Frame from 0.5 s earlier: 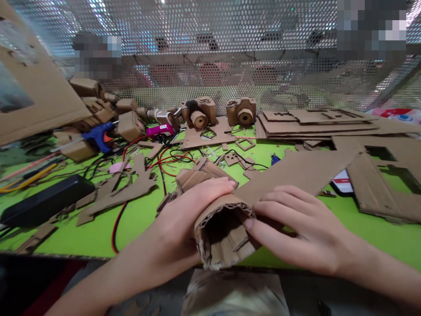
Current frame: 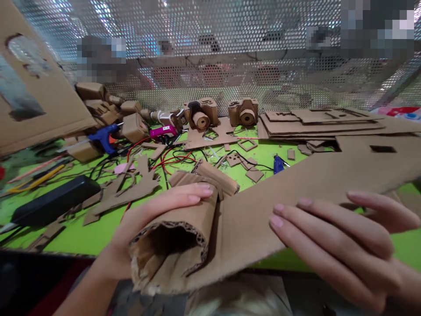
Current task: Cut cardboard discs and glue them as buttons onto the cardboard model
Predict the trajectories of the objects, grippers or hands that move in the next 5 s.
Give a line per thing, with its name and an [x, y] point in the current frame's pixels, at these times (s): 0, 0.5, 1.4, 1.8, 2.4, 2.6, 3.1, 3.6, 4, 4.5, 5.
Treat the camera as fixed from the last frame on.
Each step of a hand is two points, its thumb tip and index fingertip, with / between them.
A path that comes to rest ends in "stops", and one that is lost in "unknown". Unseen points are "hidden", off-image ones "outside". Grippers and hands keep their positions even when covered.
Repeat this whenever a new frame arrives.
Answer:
long cardboard strip with a curled end: [263, 211] [266, 203] [253, 190] [238, 160] [242, 123] [271, 125] [289, 166] [260, 127] [257, 142] [244, 157] [247, 116]
cardboard camera body with a round hole: [202, 176] [205, 173] [200, 216] [211, 193] [219, 177] [218, 177] [191, 160] [186, 155] stops
right hand: [323, 256]/[272, 227] [293, 253]/[259, 238] [268, 182]/[262, 189] [249, 147]/[248, 148] [260, 112]/[264, 108] [287, 112]/[294, 109] [264, 134]/[275, 141] [282, 144]/[296, 120] [269, 173]/[263, 173] [259, 177]/[260, 188] [270, 165]/[273, 167]

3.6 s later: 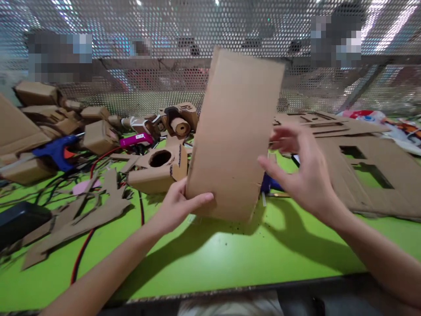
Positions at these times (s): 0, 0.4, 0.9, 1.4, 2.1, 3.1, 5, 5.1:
long cardboard strip with a curled end: [236, 136] [234, 151] [223, 167] [220, 125] [231, 174] [221, 144] [263, 89] [263, 88]
left hand: [215, 192]/[211, 179] [221, 198]/[220, 191] [213, 188]/[211, 189] [209, 187]/[206, 178] [220, 174]/[222, 166] [221, 182]/[219, 174] [210, 144]/[204, 146] [210, 151]/[205, 153]
right hand: [258, 154]/[269, 129] [248, 184]/[243, 184] [239, 188]/[242, 198] [248, 176]/[252, 177] [242, 166]/[243, 165] [241, 180]/[240, 180] [258, 130]/[269, 125] [257, 133]/[269, 126]

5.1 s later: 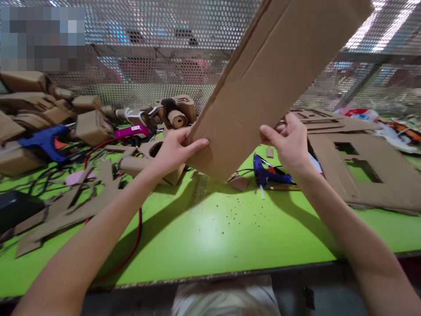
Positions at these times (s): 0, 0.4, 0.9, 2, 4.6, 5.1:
long cardboard strip with a curled end: [263, 79] [262, 92] [256, 115] [235, 159] [219, 195] [219, 195]
left hand: [209, 142]/[203, 144] [212, 181]/[212, 175] unknown
right hand: [256, 124]/[267, 118] [267, 130]/[274, 123] [266, 137]/[265, 137] [254, 156]/[256, 162] [246, 170]/[243, 176] [220, 195]/[212, 160]

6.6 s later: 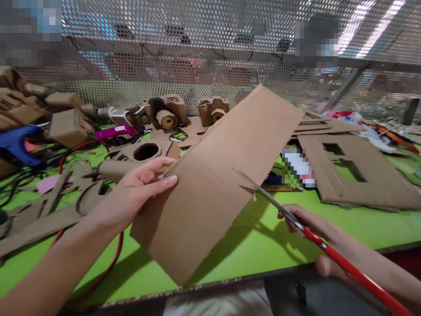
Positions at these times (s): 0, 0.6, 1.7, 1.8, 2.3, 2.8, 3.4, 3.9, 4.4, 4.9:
long cardboard strip with a curled end: [217, 180] [214, 184] [204, 189] [207, 189] [206, 189] [213, 185] [212, 192] [210, 192] [211, 196] [210, 177]
scissors with red and yellow handles: [306, 232] [304, 233] [289, 234] [291, 235] [289, 227] [289, 223] [288, 218] [283, 216] [281, 215] [269, 205]
left hand: [187, 178]/[182, 167] [190, 185]/[186, 177] [200, 177]/[200, 180] [206, 177]/[206, 180] [209, 182]/[202, 192] [209, 194]/[203, 195] [208, 192]/[205, 196] [208, 180]/[204, 192] [207, 189]/[203, 198] [187, 163]/[187, 178]
right hand: [313, 267]/[280, 210] [313, 265]/[282, 212] [270, 243]/[268, 239] [272, 244]/[271, 241] [267, 231]/[280, 242] [260, 235]/[279, 235] [261, 235]/[275, 230] [251, 222]/[277, 229] [250, 233]/[268, 224] [255, 225]/[258, 210]

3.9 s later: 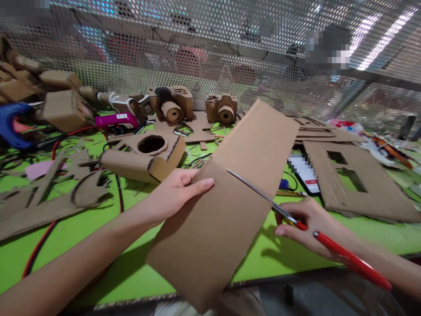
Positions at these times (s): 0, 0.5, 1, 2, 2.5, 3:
long cardboard strip with a curled end: [230, 195] [228, 198] [228, 178] stops
scissors with red and yellow handles: [296, 223] [293, 222] [280, 210] [291, 222] [290, 218] [286, 210]
left hand: [227, 182]/[218, 192] [223, 191]/[214, 198] [202, 162]/[199, 176] [201, 167]/[200, 179] stops
right hand: [265, 227]/[286, 235] [263, 238]/[277, 229] [268, 230]/[267, 213] [262, 215]/[285, 233] [261, 218]/[277, 227] [255, 211]/[278, 223]

